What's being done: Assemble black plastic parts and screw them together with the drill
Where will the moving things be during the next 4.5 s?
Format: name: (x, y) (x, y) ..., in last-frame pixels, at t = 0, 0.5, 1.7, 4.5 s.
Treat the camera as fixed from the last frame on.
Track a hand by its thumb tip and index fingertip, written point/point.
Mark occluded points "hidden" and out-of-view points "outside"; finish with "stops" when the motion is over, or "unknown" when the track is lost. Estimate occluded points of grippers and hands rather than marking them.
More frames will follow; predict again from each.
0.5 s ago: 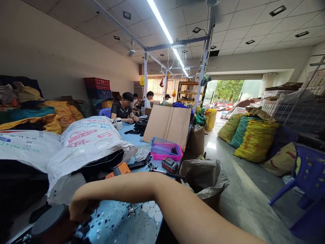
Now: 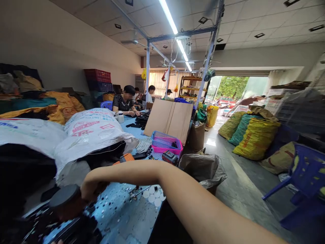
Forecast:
orange cordless drill: hidden (103, 180) (117, 194) (153, 157)
bunch of assembled black plastic parts: (76, 232) (76, 232) (76, 232) outside

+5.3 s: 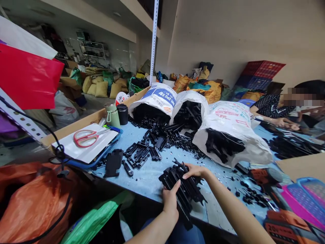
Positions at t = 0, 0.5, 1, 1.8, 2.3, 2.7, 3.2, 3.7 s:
bunch of assembled black plastic parts: (182, 187) outside outside hidden hidden hidden hidden hidden
black plastic arm piece: hidden hidden hidden hidden hidden hidden (170, 185) (185, 184)
flat black plastic bar: hidden hidden hidden hidden hidden (168, 148) (193, 194) (196, 196)
left hand: (179, 179)/(176, 178) (110, 222)/(126, 230) unknown
right hand: (183, 178)/(178, 168) (131, 226)/(132, 214) outside/(120, 231) (166, 148)/(165, 147) (158, 143)/(163, 139) (167, 148)/(169, 144) (194, 202)/(192, 185) (194, 186)/(190, 175)

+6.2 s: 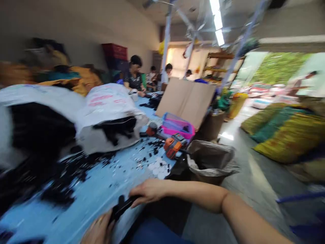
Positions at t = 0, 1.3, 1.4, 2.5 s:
black plastic arm piece: (117, 210) outside outside (105, 221)
flat black plastic bar: (133, 199) (121, 218) (122, 218) (137, 193)
left hand: (112, 220)/(116, 210) (124, 230)/(112, 218) (124, 230)/(113, 218) (80, 204)/(79, 199)
right hand: (131, 210)/(132, 200) (126, 218)/(129, 211) (126, 220)/(128, 212) (139, 151)/(137, 149)

